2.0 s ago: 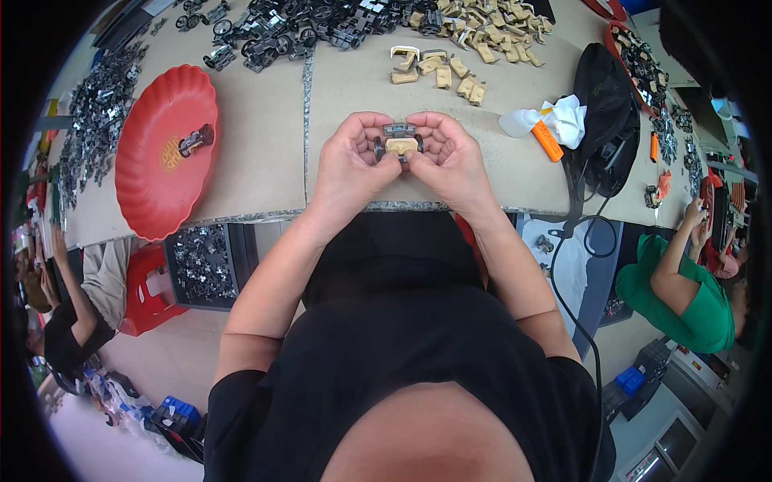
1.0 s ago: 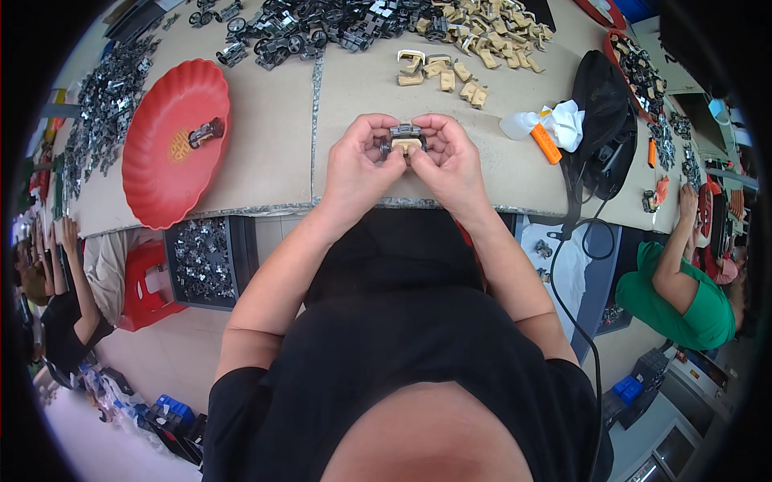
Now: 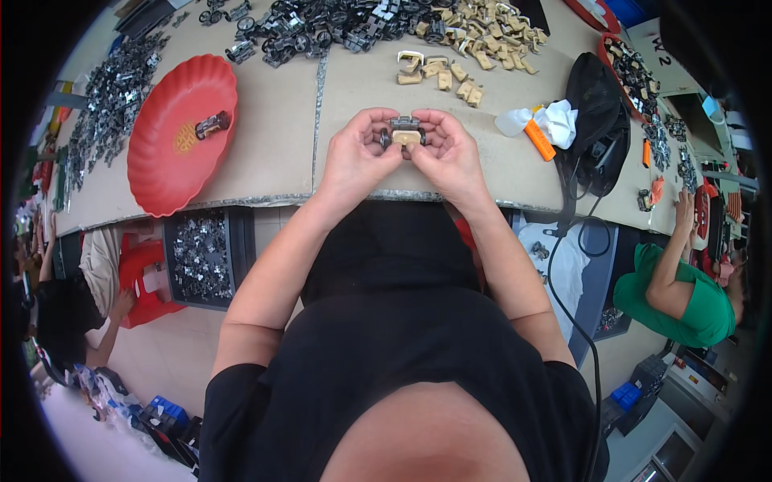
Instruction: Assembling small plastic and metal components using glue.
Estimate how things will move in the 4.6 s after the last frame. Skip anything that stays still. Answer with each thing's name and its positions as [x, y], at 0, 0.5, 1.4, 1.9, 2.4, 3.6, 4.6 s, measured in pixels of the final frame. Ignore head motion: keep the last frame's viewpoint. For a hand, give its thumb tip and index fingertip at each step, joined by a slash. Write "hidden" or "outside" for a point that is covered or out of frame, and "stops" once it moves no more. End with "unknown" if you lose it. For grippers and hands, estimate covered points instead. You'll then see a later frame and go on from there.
metal toy car with tan seat: [404, 134] [403, 131] [404, 133] [406, 136] [162, 130] [200, 153] [200, 153]
white glue bottle: [514, 122] [514, 122] [514, 122] [514, 122] [514, 122] [494, 118] [476, 110]
tan plastic seat piece: [409, 78] [409, 78] [409, 78] [409, 78] [409, 78] [395, 105] [405, 112]
left hand: [398, 144]/[396, 117] [402, 142]/[394, 118] [402, 139]/[399, 113] [388, 108]/[404, 136] [163, 135]/[147, 132] [377, 94]/[388, 98] [399, 116]/[403, 102]
right hand: [410, 144]/[414, 116] [411, 140]/[413, 116] [412, 138]/[414, 113] [432, 126]/[416, 126] [423, 131]/[414, 122] [488, 122]/[491, 104] [482, 107]/[477, 97]

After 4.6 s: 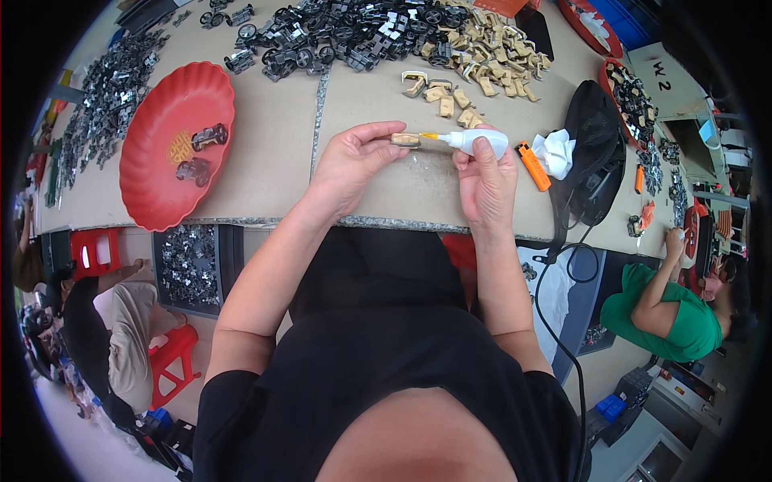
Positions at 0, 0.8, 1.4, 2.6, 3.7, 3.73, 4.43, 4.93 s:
white glue bottle: [476, 142] [467, 152] [464, 153] [462, 155] [518, 152] [520, 151] [514, 155] [514, 155]
tan plastic seat piece: [405, 140] [405, 145] [405, 145] [400, 141] [429, 148] [433, 149] [449, 163] [440, 163]
left hand: [398, 144]/[404, 127] [396, 150]/[400, 132] [396, 150]/[400, 132] [392, 147]/[396, 131] [416, 152]/[423, 138] [418, 153]/[426, 138] [400, 126]/[402, 106] [338, 103]/[327, 90]
right hand: [483, 140]/[478, 128] [459, 152]/[468, 138] [452, 153]/[465, 139] [447, 155]/[464, 145] [505, 155]/[527, 145] [511, 156]/[532, 147] [465, 170]/[437, 150] [453, 168]/[440, 151]

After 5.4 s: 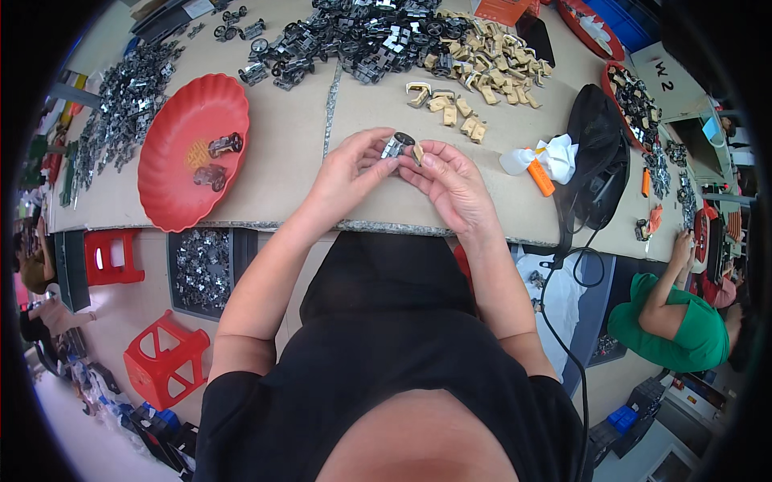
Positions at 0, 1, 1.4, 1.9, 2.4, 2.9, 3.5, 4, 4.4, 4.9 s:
tan plastic seat piece: [419, 153] [415, 165] [418, 163] [425, 163] [418, 167] [408, 171] [406, 174] [415, 169] [417, 169] [408, 180]
dark metal wheeled chassis: [397, 147] [404, 164] [407, 164] [413, 165] [411, 169] [403, 173] [401, 179] [408, 176] [410, 174] [401, 185]
left hand: [393, 163]/[392, 140] [402, 171]/[405, 145] [404, 173]/[407, 144] [412, 172]/[414, 145] [406, 179]/[409, 149] [398, 182]/[401, 153] [393, 190]/[398, 159] [400, 182]/[402, 152] [404, 181]/[407, 151] [394, 194]/[397, 165]
right hand: [427, 155]/[419, 146] [427, 167]/[418, 150] [430, 168]/[424, 146] [436, 169]/[425, 149] [430, 176]/[423, 150] [420, 179]/[415, 154] [417, 183]/[409, 156] [426, 172]/[415, 160] [430, 170]/[419, 159] [418, 183]/[409, 164]

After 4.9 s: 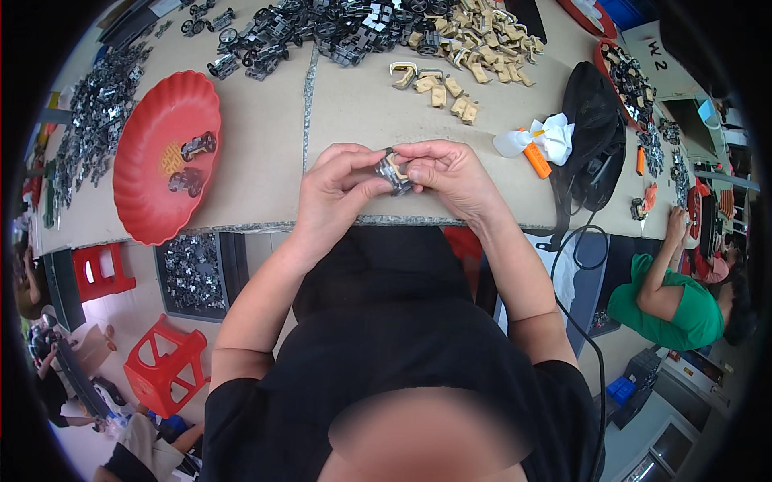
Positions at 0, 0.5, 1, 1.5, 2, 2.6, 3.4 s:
tan plastic seat piece: [398, 167] [394, 193] [390, 184] hidden hidden [405, 162] [402, 165]
dark metal wheeled chassis: [391, 174] [391, 199] [385, 190] [385, 190] [383, 195] [406, 176] [402, 155]
left hand: [383, 184]/[385, 152] [383, 210]/[394, 175] [378, 205]/[374, 173] [378, 205]/[375, 177] [377, 208]/[377, 185] [390, 179]/[399, 167] [399, 174]/[400, 144]
right hand: [409, 171]/[397, 150] [403, 185]/[390, 162] [393, 210]/[388, 179] [390, 204]/[392, 180] [391, 208]/[392, 187] [409, 170]/[401, 148] [407, 175]/[407, 143]

